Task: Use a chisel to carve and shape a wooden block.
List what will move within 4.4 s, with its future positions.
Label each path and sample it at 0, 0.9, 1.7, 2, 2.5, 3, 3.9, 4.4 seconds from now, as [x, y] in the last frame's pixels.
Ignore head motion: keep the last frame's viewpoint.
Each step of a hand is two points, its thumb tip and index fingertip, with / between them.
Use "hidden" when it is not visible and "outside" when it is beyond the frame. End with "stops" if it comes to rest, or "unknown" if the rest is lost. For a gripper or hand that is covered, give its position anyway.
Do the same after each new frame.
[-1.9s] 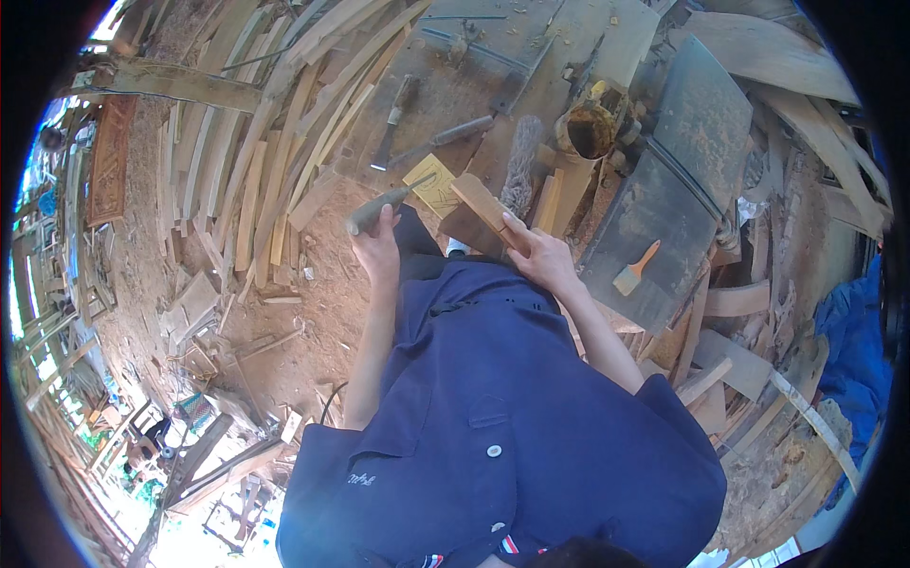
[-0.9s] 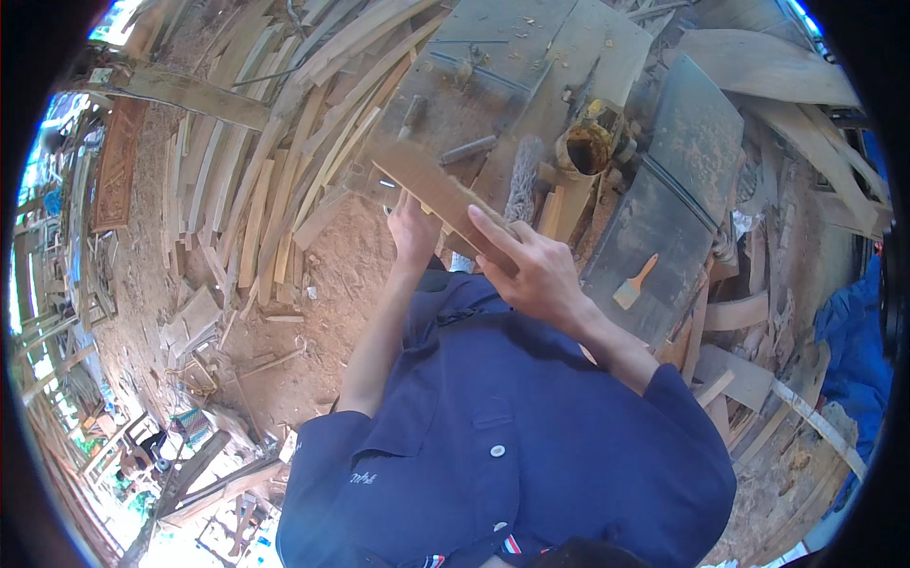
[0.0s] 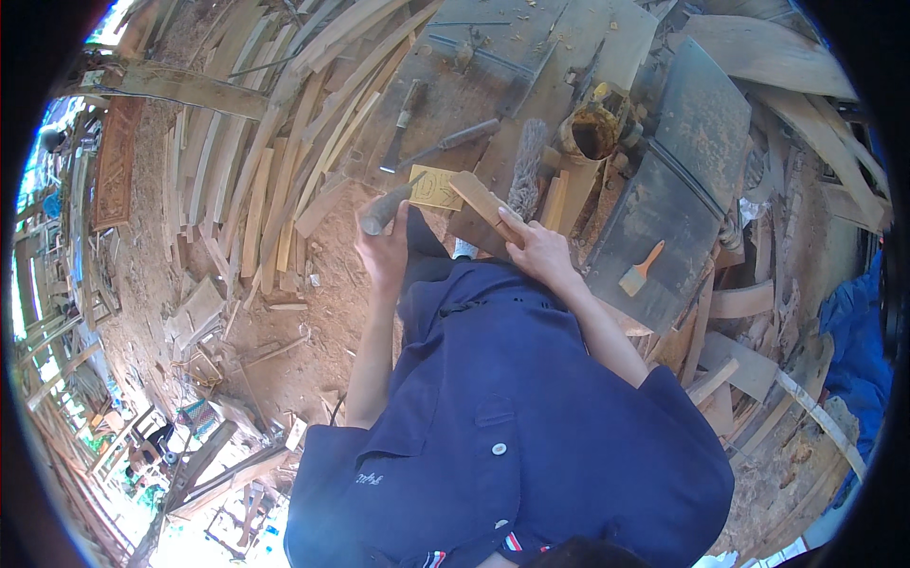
chisel with gray round handle: [390, 204] [394, 218] [404, 222] [409, 217] hidden hidden [394, 200] [387, 205]
flat wooden mallet: [488, 207] [487, 209] [489, 210] [490, 208] [368, 207] [433, 175] [483, 198] [483, 198]
left hand: [406, 203]/[382, 198] [399, 222]/[378, 226] [410, 231]/[393, 242] [414, 226]/[394, 236] [425, 182]/[407, 179] [437, 175]/[419, 160] [408, 200]/[381, 199] [393, 210]/[369, 208]
right hand: [511, 247]/[502, 208] [512, 248]/[503, 210] [514, 249]/[504, 211] [515, 246]/[505, 209] [465, 262]/[451, 213] [473, 234]/[460, 183] [503, 238]/[497, 201] [503, 239]/[497, 202]

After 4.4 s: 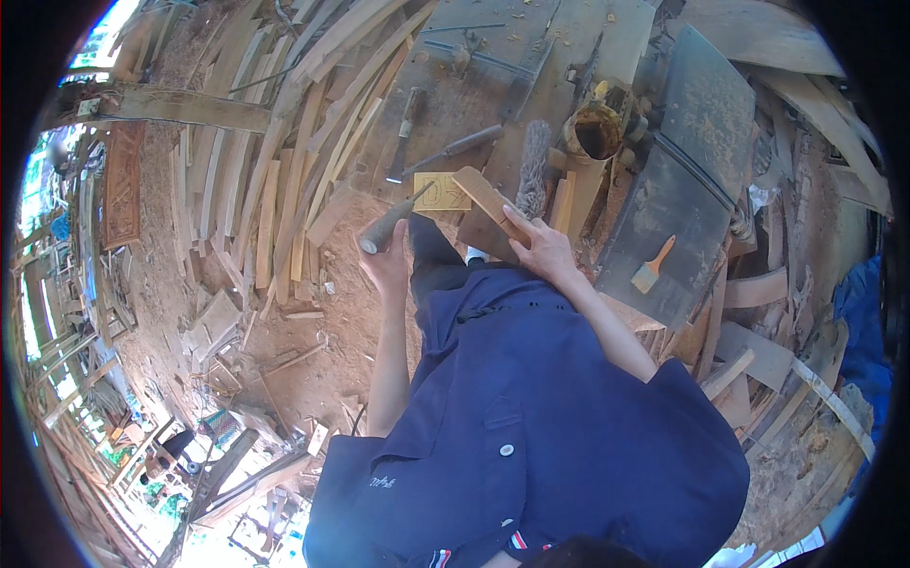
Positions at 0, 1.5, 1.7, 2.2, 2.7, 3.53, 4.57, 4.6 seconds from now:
chisel with gray round handle: [395, 216] [398, 227] [398, 226] [399, 226] [399, 226] [395, 224] [405, 192] [404, 193]
flat wooden mallet: [492, 203] [495, 203] [496, 203] [494, 204] [495, 204] [494, 204] [413, 145] [399, 151]
left hand: [402, 221]/[378, 219] [390, 250]/[376, 238] [389, 251]/[376, 239] [391, 251]/[375, 240] [392, 249]/[379, 238] [397, 240]/[378, 232] [431, 190]/[410, 185] [429, 191]/[409, 184]
right hand: [514, 243]/[506, 206] [514, 244]/[507, 206] [514, 244]/[507, 207] [514, 244]/[507, 207] [515, 244]/[508, 207] [515, 244]/[507, 207] [482, 247]/[476, 185] [476, 253]/[469, 197]

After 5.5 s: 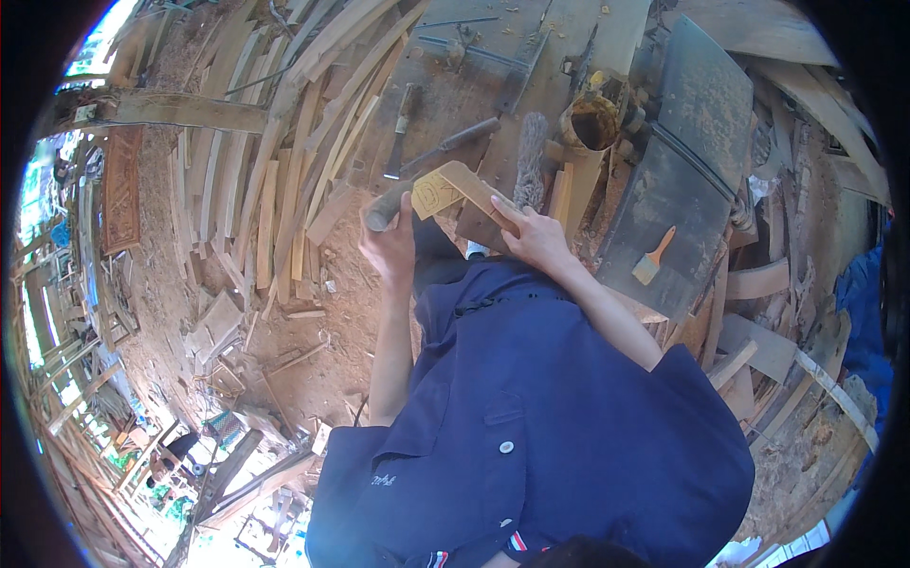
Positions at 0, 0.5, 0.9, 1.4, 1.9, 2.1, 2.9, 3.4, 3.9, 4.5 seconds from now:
chisel with gray round handle: [390, 203] [391, 218] [385, 227] stops
left hand: [408, 195]/[388, 201] [397, 223]/[377, 221] [386, 236]/[365, 231] [384, 243]/[367, 239] stops

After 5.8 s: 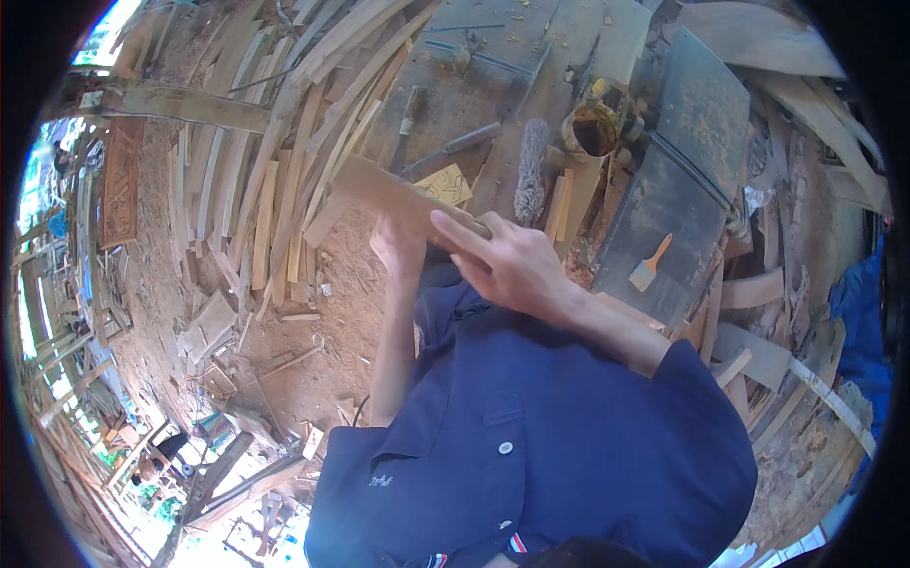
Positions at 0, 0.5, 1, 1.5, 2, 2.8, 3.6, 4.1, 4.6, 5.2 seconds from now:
chisel with gray round handle: hidden [416, 213] [419, 242] [411, 239] [418, 242] [414, 242] [411, 240] [411, 240] [408, 230] [387, 205]
flat wooden mallet: [412, 207] [482, 198] stops
left hand: [424, 206]/[411, 195] [432, 208]/[412, 199] [434, 250]/[412, 241] [419, 245]/[398, 240] [427, 252]/[407, 243] [423, 252]/[403, 245] [418, 250]/[398, 244] [418, 250]/[399, 243] [419, 232]/[402, 224] [398, 194]/[388, 197]
right hand: [470, 257]/[454, 212] [505, 234]/[495, 196] [502, 243]/[490, 207] [501, 241]/[491, 204] stops

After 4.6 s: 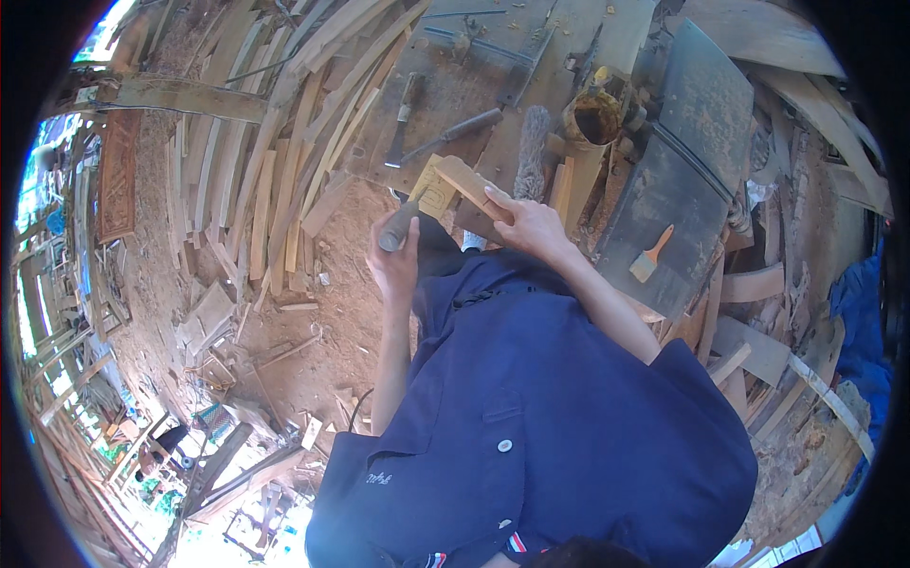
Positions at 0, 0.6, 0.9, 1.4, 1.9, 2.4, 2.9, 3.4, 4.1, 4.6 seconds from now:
chisel with gray round handle: [402, 219] [381, 194] [379, 194] [373, 195] [373, 196] [374, 206] [373, 219] [384, 208] stops
left hand: [414, 220]/[396, 213] [392, 182]/[382, 184] [389, 181]/[380, 187] [381, 182]/[367, 187] [378, 184]/[362, 190] [364, 201]/[354, 206] [356, 218]/[354, 221] [392, 205]/[377, 206] [381, 198]/[369, 204] [383, 197]/[370, 204]

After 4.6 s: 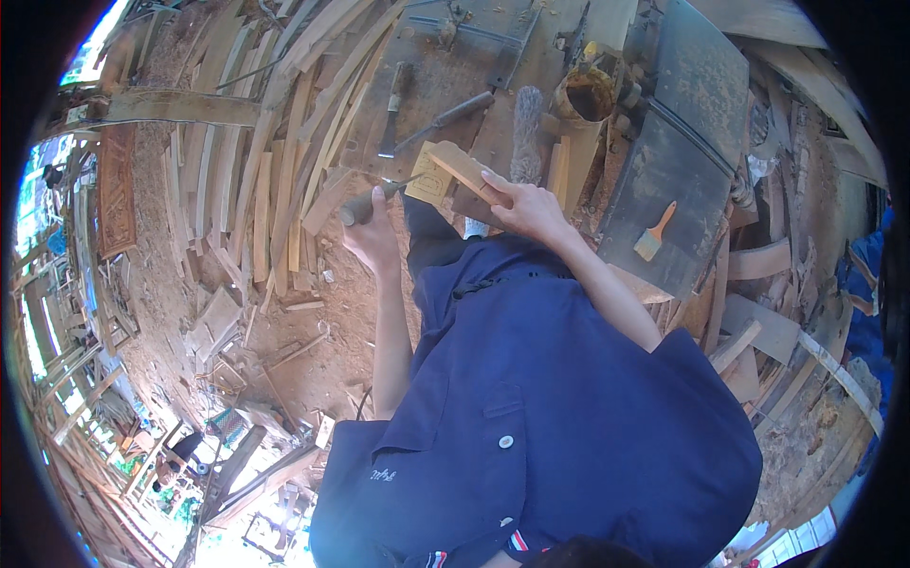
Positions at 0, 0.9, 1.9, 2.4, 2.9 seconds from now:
chisel with gray round handle: [378, 197] [376, 197] [402, 180] [460, 155] [473, 148]
flat wooden mallet: [470, 173] [470, 173] [481, 169] [509, 152] [495, 141]
left hand: [378, 189]/[366, 197] [376, 189]/[364, 196] [398, 161]/[395, 179] [487, 137]/[459, 141] [409, 191]/[395, 192]

